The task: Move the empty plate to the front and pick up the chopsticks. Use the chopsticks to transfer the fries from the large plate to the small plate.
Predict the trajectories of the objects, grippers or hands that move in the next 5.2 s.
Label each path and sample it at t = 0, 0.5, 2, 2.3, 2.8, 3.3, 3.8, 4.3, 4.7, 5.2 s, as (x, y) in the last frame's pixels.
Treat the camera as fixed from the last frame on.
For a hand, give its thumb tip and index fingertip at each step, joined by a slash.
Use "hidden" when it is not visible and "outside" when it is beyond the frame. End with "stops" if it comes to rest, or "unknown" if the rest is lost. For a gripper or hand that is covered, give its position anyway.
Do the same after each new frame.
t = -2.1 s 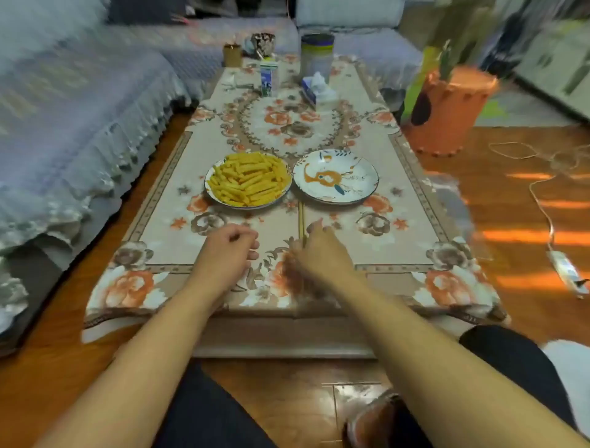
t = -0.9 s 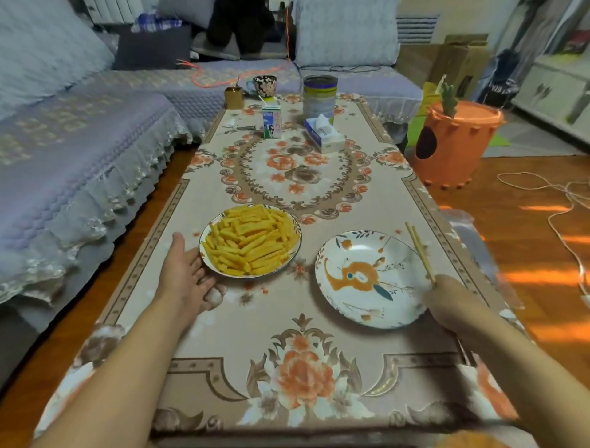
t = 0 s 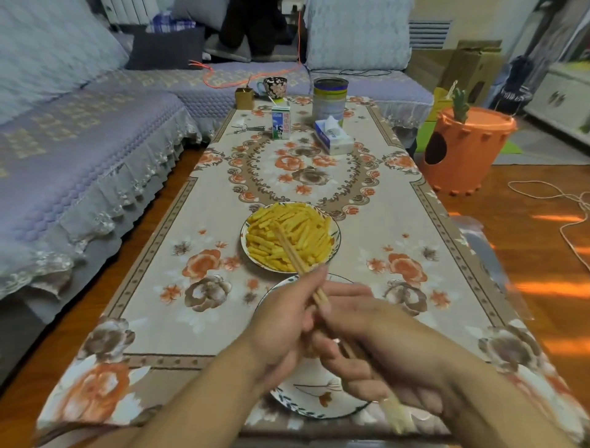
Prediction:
pair of wooden chopsticks: (336, 323) (396, 201) (405, 237) (379, 220) (373, 216) (375, 272) (378, 258) (375, 220) (374, 223) (374, 266)
left hand: (329, 261)/(365, 288) (277, 241)/(300, 261) (236, 304)/(244, 321) (221, 293)/(233, 277) (232, 286)/(237, 289) (250, 291)/(253, 301) (250, 293)/(253, 309) stops
right hand: (315, 302)/(304, 328) (380, 178)/(358, 197) (400, 209)/(378, 232) (381, 194)/(358, 216) (377, 191)/(351, 215) (353, 250)/(350, 271) (367, 227)/(356, 258) (382, 191)/(361, 215) (386, 199)/(362, 221) (359, 238)/(353, 269)

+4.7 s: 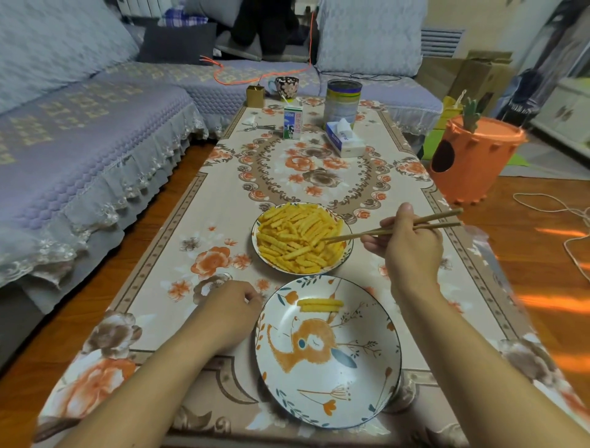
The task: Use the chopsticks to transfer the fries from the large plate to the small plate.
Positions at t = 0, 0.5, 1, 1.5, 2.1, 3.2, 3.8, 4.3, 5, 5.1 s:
pair of wooden chopsticks: (394, 228) (399, 273) (403, 273) (403, 226) (430, 216) (407, 231) (417, 243) (420, 248) (382, 225) (386, 225)
yellow crinkle fry: hidden (321, 323) (326, 314) stops
yellow crinkle fry: hidden hidden hidden hidden (339, 238) (328, 315) stops
short yellow crinkle fry: hidden hidden hidden hidden hidden hidden (327, 294) (328, 330) stops
right hand: (408, 205)/(381, 225) (385, 243)/(376, 275) (389, 244)/(382, 270) (409, 198)/(389, 221) (449, 190)/(415, 211) (411, 200)/(389, 226) (418, 204)/(396, 242) (405, 221)/(394, 245) (388, 195)/(371, 223) (396, 198)/(375, 223)

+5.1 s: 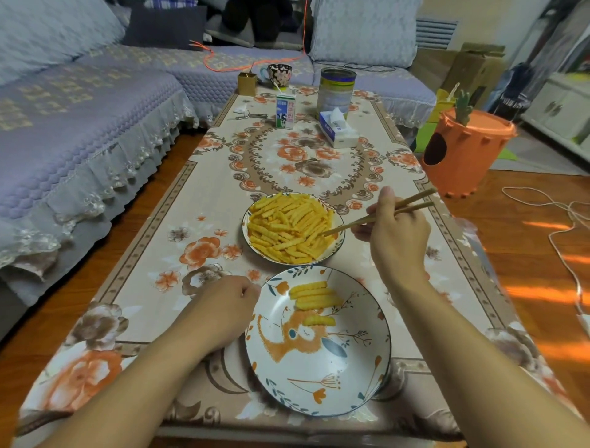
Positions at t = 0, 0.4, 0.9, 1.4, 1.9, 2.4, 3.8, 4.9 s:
pair of wooden chopsticks: (378, 215) (432, 213) (390, 269) (389, 266) (364, 231) (377, 247) (348, 264) (348, 231)
long yellow crinkle fry: hidden (321, 247) (321, 313) stops
right hand: (388, 187)/(367, 213) (455, 176)/(418, 207) (373, 233)/(363, 265) (375, 231)/(368, 265) (363, 206)/(347, 227) (383, 205)/(359, 244) (339, 236)/(328, 259) (345, 208)/(332, 224)

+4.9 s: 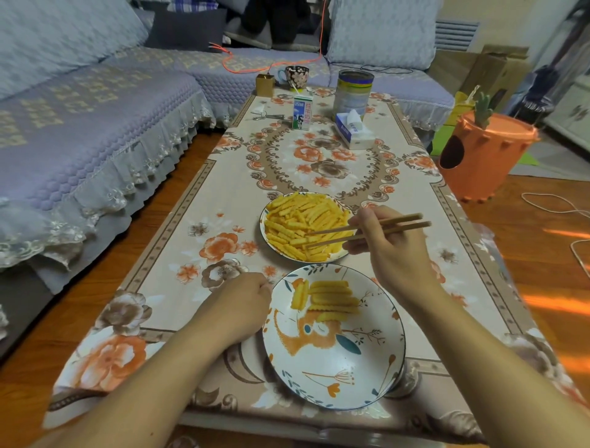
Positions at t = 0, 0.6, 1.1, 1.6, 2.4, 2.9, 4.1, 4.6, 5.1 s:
pair of wooden chopsticks: (366, 230) (390, 230) (413, 236) (437, 231) (400, 226) (428, 227) (411, 275) (416, 264) (390, 227)
yellow crinkle fry: hidden hidden hidden hidden hidden (344, 233) (336, 330) (335, 325) (335, 325)
left hand: (264, 282)/(265, 303) (245, 295)/(261, 273) (257, 288)/(271, 293) (260, 287)/(272, 297) (264, 284)/(272, 297) (264, 284)/(270, 301) (264, 282)/(266, 301) (265, 283)/(268, 302) (265, 281)/(262, 302)
right hand: (364, 207)/(350, 223) (388, 205)/(371, 220) (416, 201)/(394, 230) (439, 201)/(417, 222) (410, 196)/(388, 220) (451, 202)/(416, 221) (397, 237)/(387, 276) (406, 231)/(393, 261) (389, 202)/(376, 220)

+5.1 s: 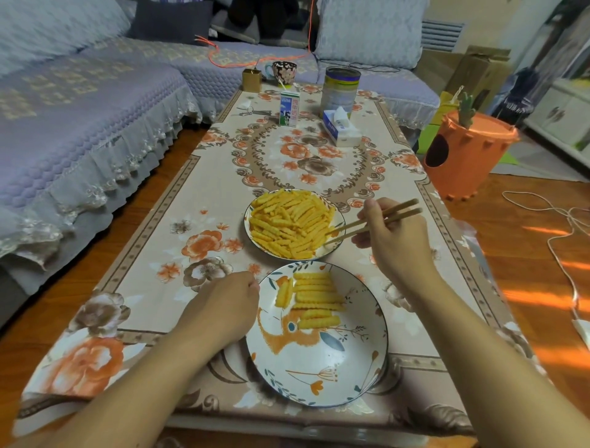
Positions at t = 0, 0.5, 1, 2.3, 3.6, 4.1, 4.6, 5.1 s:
pair of wooden chopsticks: (373, 224) (380, 225) (385, 221) (381, 219) (427, 289) (425, 289) (390, 235) (400, 228)
left hand: (249, 279)/(246, 301) (250, 281)/(252, 300) (259, 281)/(255, 299) (260, 283)/(254, 300) (252, 278)/(237, 310) (247, 289)/(250, 312) (255, 264)/(259, 268) (254, 261)/(262, 256)
right hand: (372, 199)/(359, 217) (384, 198)/(367, 219) (386, 193)/(373, 211) (380, 194)/(365, 214) (422, 250)/(405, 289) (438, 240)/(415, 283) (399, 212)/(375, 230) (412, 199)/(383, 224)

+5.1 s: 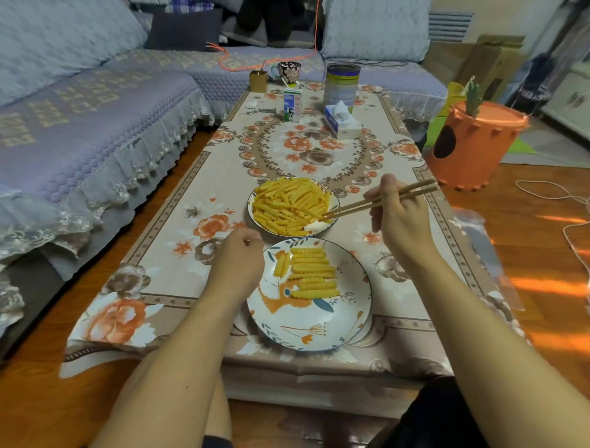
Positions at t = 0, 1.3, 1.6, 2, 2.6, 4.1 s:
pair of wooden chopsticks: (380, 200) (340, 205) (367, 200) (328, 231) (363, 206) (343, 226)
left hand: (252, 232)/(260, 230) (228, 248)/(237, 245) (244, 243)/(257, 247) (234, 236)/(257, 253) stops
right hand: (389, 173)/(366, 198) (335, 185)/(325, 204) (373, 175)/(348, 199) (321, 206)/(307, 235) (366, 181)/(347, 204) (336, 191)/(330, 227)

